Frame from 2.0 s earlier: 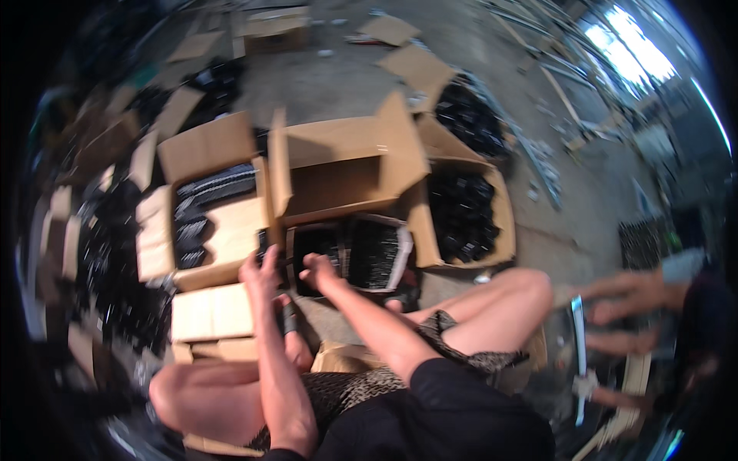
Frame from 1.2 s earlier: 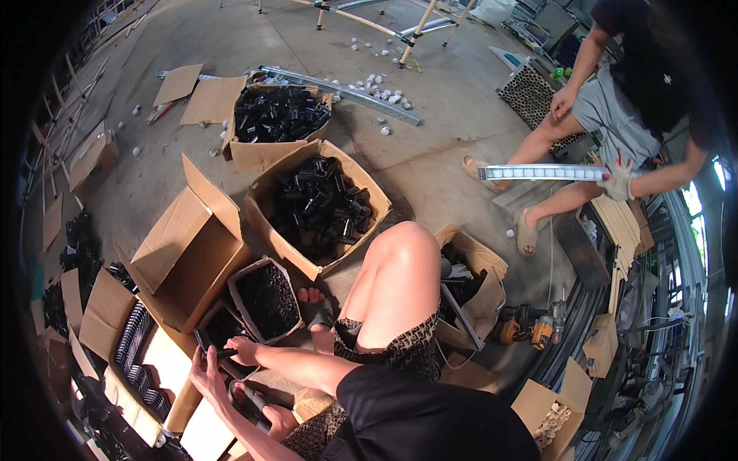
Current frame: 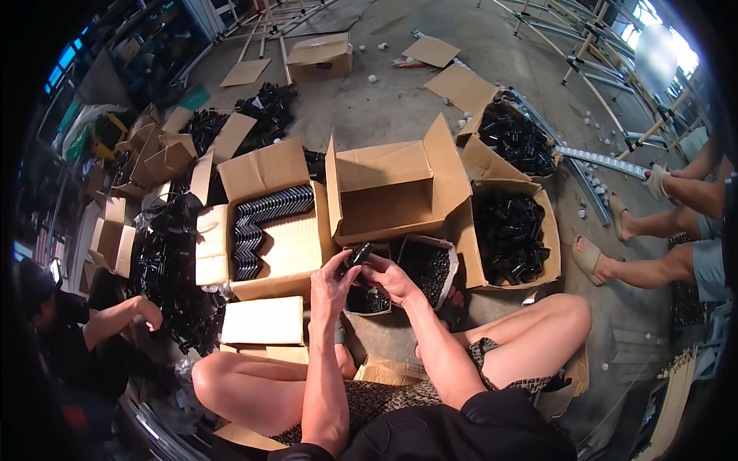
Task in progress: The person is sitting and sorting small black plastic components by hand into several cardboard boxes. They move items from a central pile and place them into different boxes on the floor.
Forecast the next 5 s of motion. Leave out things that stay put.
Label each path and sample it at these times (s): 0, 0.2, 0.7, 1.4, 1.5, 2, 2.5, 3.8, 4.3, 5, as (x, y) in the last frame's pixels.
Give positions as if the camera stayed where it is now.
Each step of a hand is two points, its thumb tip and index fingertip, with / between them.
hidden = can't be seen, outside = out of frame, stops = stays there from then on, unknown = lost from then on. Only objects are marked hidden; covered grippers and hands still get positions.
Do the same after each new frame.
black pipe joint clamp: (356, 257) (358, 254) (359, 253) (365, 256) (369, 254) (376, 267) (380, 267) (378, 254) (378, 251) (375, 248)
left hand: (359, 268)/(351, 251) (353, 265)/(346, 249) (350, 263)/(349, 248) (362, 264)/(358, 259) (363, 260)/(361, 259) (369, 260)/(369, 263) (374, 262)/(372, 265) (376, 258)/(372, 252) stops
right hand: (364, 269)/(356, 258) (367, 264)/(358, 253) (364, 264)/(356, 255) (389, 258)/(392, 261) (408, 271)/(413, 265) (415, 289)/(412, 287) (412, 285)/(410, 284) (388, 265)/(388, 260) (386, 264)/(385, 258) (382, 258)/(381, 253)

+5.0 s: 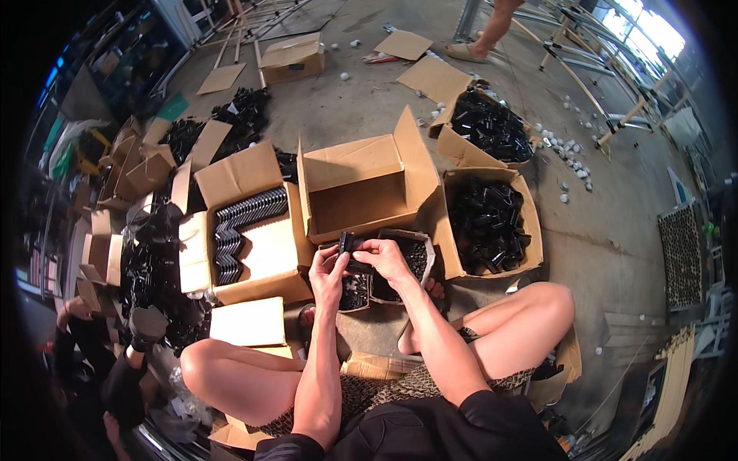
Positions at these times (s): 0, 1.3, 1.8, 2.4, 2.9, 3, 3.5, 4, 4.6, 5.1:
black pipe joint clamp: (347, 245) (345, 244) (339, 253) (319, 266) (324, 269) (326, 268) (327, 268) (320, 260) (310, 246) (326, 246)
left hand: (344, 255)/(339, 248) (344, 255)/(338, 247) (336, 258)/(331, 259) (323, 276)/(312, 263) (326, 279)/(313, 265) (327, 278)/(315, 265) (331, 278)/(321, 263) (321, 272)/(312, 255) (297, 254)/(297, 242) (309, 255)/(308, 240)
right hand: (355, 254)/(353, 250) (353, 253)/(352, 250) (344, 259)/(345, 269) (349, 289)/(354, 283) (349, 296)/(352, 288) (348, 295)/(351, 288) (335, 258)/(337, 254) (354, 250)/(357, 244) (400, 283)/(404, 282) (361, 240)/(356, 245)

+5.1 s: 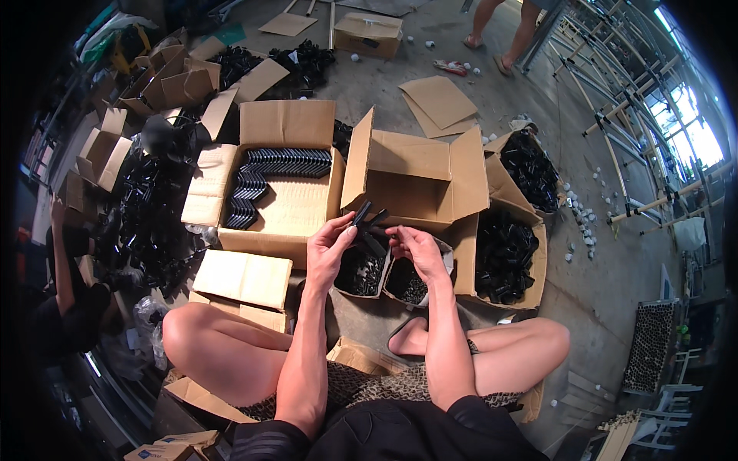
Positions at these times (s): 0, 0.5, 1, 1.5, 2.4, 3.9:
left hand: (354, 229)/(354, 214) (361, 235)/(364, 219) (363, 235)/(362, 227) stops
right hand: (399, 232)/(390, 234) (390, 224)/(379, 225) (379, 220)/(375, 218) (380, 233)/(382, 226) (377, 233)/(381, 233) (373, 236)/(379, 235)

